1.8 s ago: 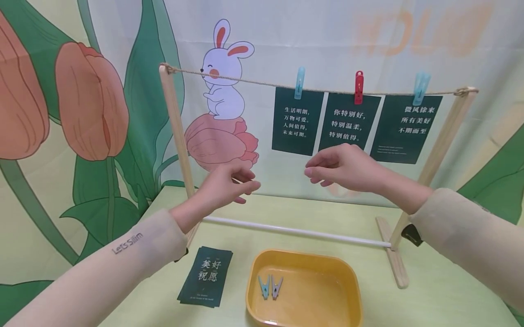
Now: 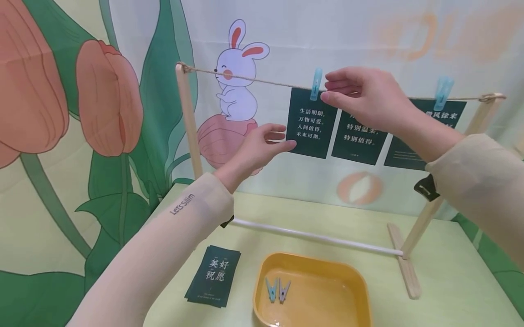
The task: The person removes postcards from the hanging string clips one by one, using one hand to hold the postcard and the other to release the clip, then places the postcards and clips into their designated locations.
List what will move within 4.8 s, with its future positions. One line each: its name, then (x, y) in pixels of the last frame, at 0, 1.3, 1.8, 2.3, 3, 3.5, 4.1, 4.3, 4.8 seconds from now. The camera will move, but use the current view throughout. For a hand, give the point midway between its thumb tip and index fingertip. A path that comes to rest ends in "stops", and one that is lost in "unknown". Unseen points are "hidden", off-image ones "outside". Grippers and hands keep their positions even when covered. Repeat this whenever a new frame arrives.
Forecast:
dark green postcard with four lines of text: (312, 124) (312, 126) (312, 128) (310, 129) (308, 129) (301, 133) (285, 148) (281, 151) (274, 165)
light blue clothespin: (316, 84) (316, 86) (316, 88) (316, 89) (320, 76) (318, 80) (313, 119) (313, 127) (314, 149)
left hand: (281, 139) (284, 143) (283, 144) (281, 145) (279, 147) (274, 151) (261, 162) (257, 165) (251, 177)
right hand: (312, 97) (303, 84) (303, 84) (302, 85) (308, 74) (308, 77) (302, 114) (303, 123) (303, 144)

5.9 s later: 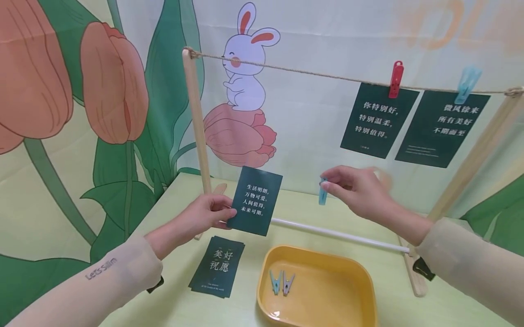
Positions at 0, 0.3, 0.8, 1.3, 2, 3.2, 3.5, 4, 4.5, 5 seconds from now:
dark green postcard with four lines of text: (255, 201) (250, 211) (243, 226) (234, 243) (224, 260) (221, 265) stops
light blue clothespin: (323, 192) (324, 203) (324, 224) (318, 252) (312, 278) (305, 287) stops
left hand: (234, 206) (231, 215) (225, 227) (218, 238) (210, 250) (206, 256) (205, 257) (204, 257) (207, 249) (218, 234)
right hand: (311, 182) (311, 191) (310, 210) (305, 231) (299, 254) (295, 265) (295, 268) (293, 267) (296, 261) (304, 248)

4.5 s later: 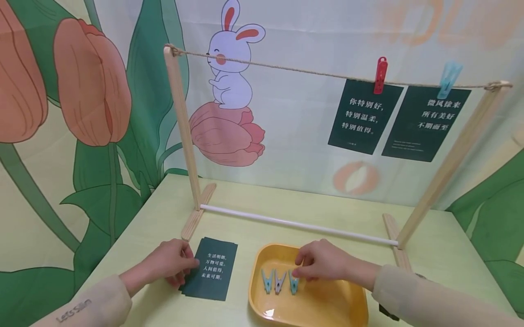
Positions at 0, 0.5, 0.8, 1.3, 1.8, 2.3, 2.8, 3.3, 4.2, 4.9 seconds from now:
left hand: (197, 251) (208, 235) (217, 228) (233, 215) (252, 199) (275, 183) (293, 163) (307, 145) (324, 126) (333, 128)
right hand: (287, 259) (295, 246) (300, 236) (321, 207) (336, 178) (352, 148) (367, 127) (374, 108) (369, 74) (361, 70)

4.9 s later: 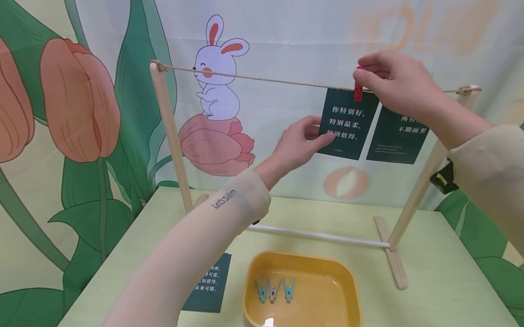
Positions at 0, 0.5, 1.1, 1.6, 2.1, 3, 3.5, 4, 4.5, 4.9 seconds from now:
dark green postcard with three lines of text: (347, 124) (347, 127) (346, 129) (345, 131) (336, 132) (310, 142) (289, 155) (266, 176) (246, 201) (237, 217)
red clothespin: (359, 85) (359, 86) (358, 90) (357, 80) (365, 67) (348, 108) (335, 131) (326, 157) (318, 187) (314, 208)
left hand: (318, 134) (316, 137) (314, 139) (314, 141) (306, 142) (284, 151) (266, 161) (248, 179) (231, 199) (222, 215)
right hand: (341, 79) (338, 80) (338, 86) (339, 74) (350, 61) (332, 100) (319, 123) (310, 147) (302, 176) (297, 195)

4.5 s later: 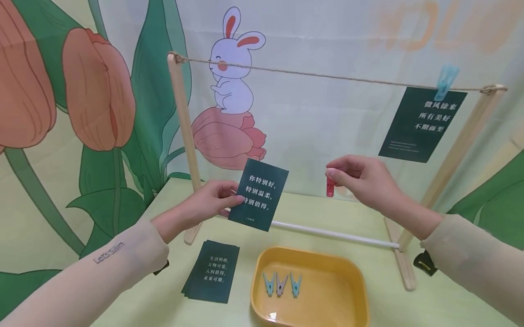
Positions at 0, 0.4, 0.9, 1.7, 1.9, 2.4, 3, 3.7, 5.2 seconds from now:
dark green postcard with three lines of text: (258, 195) (248, 211) (235, 228) (220, 254) (218, 258) (215, 263) (215, 269) (214, 270) (214, 273)
red clothespin: (331, 184) (326, 205) (323, 235) (315, 268) (314, 274) (311, 281) (308, 291) stops
left hand: (242, 193) (233, 208) (224, 222) (209, 244) (208, 247) (206, 252) (204, 257) (200, 256) (216, 234)
right hand: (315, 173) (309, 192) (306, 218) (298, 248) (297, 253) (297, 260) (295, 267) (299, 268) (312, 252)

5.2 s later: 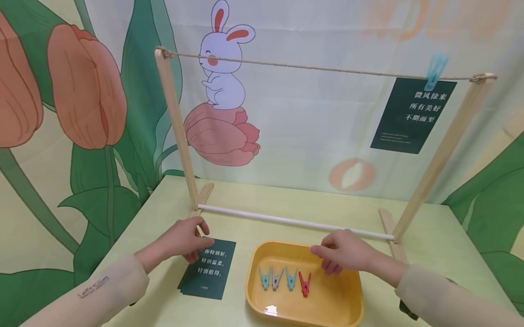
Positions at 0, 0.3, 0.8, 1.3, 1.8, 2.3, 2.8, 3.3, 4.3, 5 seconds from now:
left hand: (211, 231) (222, 221) (242, 205) (265, 191) (282, 182) (302, 173) (317, 163) (332, 151) (352, 140) (364, 138)
right hand: (306, 246) (311, 238) (317, 215) (327, 197) (337, 184) (347, 166) (354, 156) (368, 144) (401, 104) (432, 70)

